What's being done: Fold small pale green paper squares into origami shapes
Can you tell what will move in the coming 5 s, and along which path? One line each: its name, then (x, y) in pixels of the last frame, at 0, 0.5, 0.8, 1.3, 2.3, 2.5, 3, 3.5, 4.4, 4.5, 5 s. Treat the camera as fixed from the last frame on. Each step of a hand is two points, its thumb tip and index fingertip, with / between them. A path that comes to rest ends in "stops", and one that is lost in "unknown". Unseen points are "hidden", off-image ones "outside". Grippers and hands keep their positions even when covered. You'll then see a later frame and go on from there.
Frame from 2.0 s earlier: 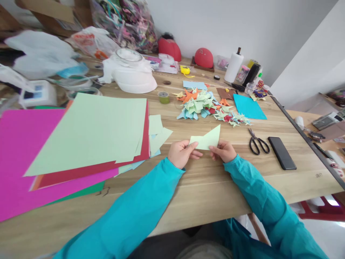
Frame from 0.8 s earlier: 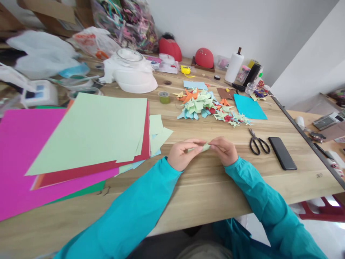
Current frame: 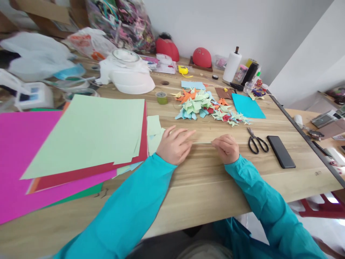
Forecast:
pale green folded paper: (202, 144) (203, 150) (197, 150) (197, 140) (189, 136) (189, 135) (187, 135) (193, 135) (190, 143) stops
black-handled scissors: (256, 140) (256, 140) (256, 140) (256, 140) (225, 133) (217, 138) (211, 154) (213, 151) (212, 153) stops
left hand: (190, 146)/(193, 147) (205, 147)/(205, 142) (199, 142)/(198, 141) (198, 135)/(200, 138) (192, 133)/(194, 134) (191, 133)/(193, 137) (189, 131)/(189, 136) (199, 139)/(197, 136) (201, 144)/(203, 141) (202, 144)/(203, 142) (202, 146)/(206, 143)
right hand: (215, 145)/(211, 145) (212, 143)/(211, 144) (210, 145)/(213, 151) (239, 137)/(239, 135) (229, 142)/(223, 133) (219, 142)/(211, 133) (220, 141)/(198, 156) (217, 140)/(199, 150) (214, 153)/(202, 141) (214, 151)/(201, 142) (216, 141)/(198, 148)

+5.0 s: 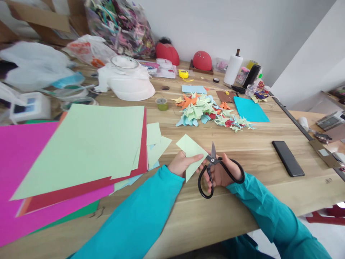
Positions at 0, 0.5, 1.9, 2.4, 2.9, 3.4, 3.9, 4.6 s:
pale green folded paper: (192, 153) (193, 153) (193, 155) (196, 156) (196, 155) (195, 155) (195, 156) (196, 160)
left hand: (206, 156)/(209, 152) (205, 156)/(208, 152) (203, 156)/(208, 153) (199, 150)/(201, 150) (201, 151)/(202, 152) (201, 152)/(202, 151) (201, 152)/(201, 151) (202, 155)/(205, 153)
right hand: (220, 150)/(201, 158) (224, 147)/(201, 161) (223, 148)/(202, 157) (223, 148)/(203, 155) (222, 149)/(203, 156) (224, 147)/(203, 161) (226, 146)/(203, 155) (224, 148)/(202, 158)

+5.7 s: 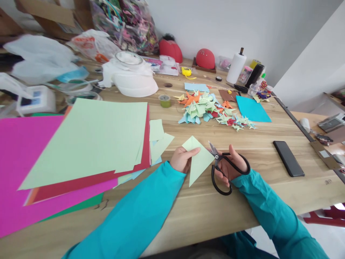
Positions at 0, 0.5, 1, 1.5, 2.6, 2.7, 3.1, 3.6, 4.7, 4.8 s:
pale green folded paper: (199, 158) (199, 158) (192, 156) (194, 143) (210, 152) (210, 152) (210, 152) (202, 148) (193, 143) (193, 143)
black-handled scissors: (223, 165) (223, 165) (237, 151) (230, 156) (227, 153) (227, 153) (228, 153) (226, 153) (217, 167) (217, 167)
left hand: (202, 149)/(204, 146) (203, 149)/(204, 146) (197, 146)/(196, 144) (196, 142)/(197, 137) (211, 157)/(209, 154) (213, 159)/(210, 159) (210, 156)/(208, 150) (207, 153)/(205, 156) (198, 146)/(191, 141) (196, 144)/(183, 136)
right hand: (229, 144)/(205, 154) (229, 144)/(205, 152) (244, 137)/(219, 145) (232, 148)/(214, 145) (215, 162)/(215, 146) (215, 162)/(215, 147) (215, 162)/(216, 147) (218, 158)/(215, 146) (216, 160)/(205, 151) (216, 159)/(205, 151)

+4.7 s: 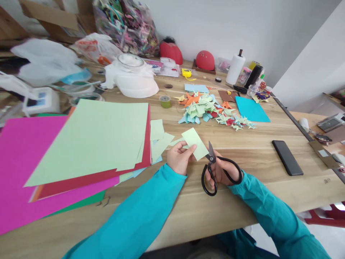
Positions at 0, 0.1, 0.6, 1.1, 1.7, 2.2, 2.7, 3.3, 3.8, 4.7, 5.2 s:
left hand: (197, 145)/(191, 140) (195, 143)/(183, 136) (187, 138)/(178, 138) (202, 147)/(205, 148) (203, 148)/(207, 150) (203, 147)/(207, 151) (200, 145)/(200, 156) (204, 148)/(208, 153) (202, 147)/(201, 155) (200, 146)/(197, 156) (202, 148)/(201, 156)
right hand: (215, 159)/(204, 150) (215, 158)/(205, 150) (216, 158)/(206, 148) (218, 159)/(203, 156) (219, 158)/(204, 156) (222, 152)/(205, 151) (226, 146)/(205, 150) (221, 150)/(204, 153) (222, 150)/(206, 156) (228, 145)/(205, 151) (227, 146)/(204, 152)

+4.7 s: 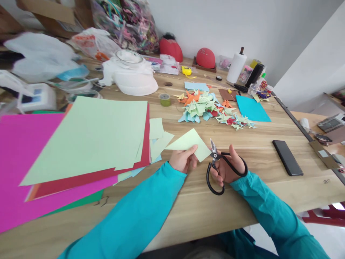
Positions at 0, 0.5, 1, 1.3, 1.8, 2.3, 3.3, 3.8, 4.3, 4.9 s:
pale green folded paper: (192, 142) (194, 144) (191, 144) (190, 144) (186, 140) (184, 139) (196, 144) (195, 147) (194, 146) (192, 144)
black-handled scissors: (220, 164) (221, 165) (219, 164) (220, 164) (225, 163) (224, 166) (224, 165) (222, 167) (224, 165) (228, 149)
left hand: (200, 145)/(197, 156) (203, 147)/(202, 156) (200, 145)/(200, 151) (200, 144)/(199, 152) (194, 142)/(192, 147) (194, 140)/(191, 149) (200, 146)/(198, 161) (202, 146)/(204, 150) (200, 146)/(200, 151) (201, 146)/(198, 151)
right hand: (228, 145)/(206, 151) (228, 146)/(204, 152) (226, 146)/(203, 152) (228, 145)/(203, 151) (234, 143)/(210, 147) (228, 146)/(207, 150) (226, 146)/(207, 153) (225, 147)/(205, 157) (229, 144)/(206, 153) (223, 150)/(228, 139)

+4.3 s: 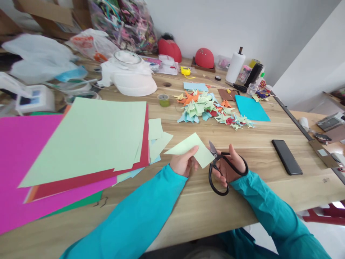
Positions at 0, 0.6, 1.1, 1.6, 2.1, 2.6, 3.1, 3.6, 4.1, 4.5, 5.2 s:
pale green folded paper: (193, 146) (191, 144) (191, 142) (192, 142) (205, 144) (208, 138) (205, 140) (203, 146) (205, 148) (204, 149) (205, 151)
black-handled scissors: (223, 165) (227, 148) (243, 143) stops
pale green paper offcut strip: hidden hidden hidden hidden (202, 159) (174, 146) (150, 135) (153, 142) stops
left hand: (199, 146)/(199, 151) (200, 146)/(197, 151) (200, 150)/(195, 160) (202, 150)/(198, 156) (203, 155)/(198, 150) (161, 135)/(146, 121) (167, 152)/(174, 139) (192, 139)/(191, 143) (195, 142)/(193, 144) stops
right hand: (228, 144)/(205, 153) (223, 150)/(227, 138) (238, 143)/(242, 136) (233, 142)/(234, 138) (215, 153)/(216, 158) (220, 147)/(220, 154) (218, 150)/(217, 153) (216, 154)/(212, 154) (216, 152)/(212, 156) (216, 153)/(211, 157) (215, 153)/(212, 161)

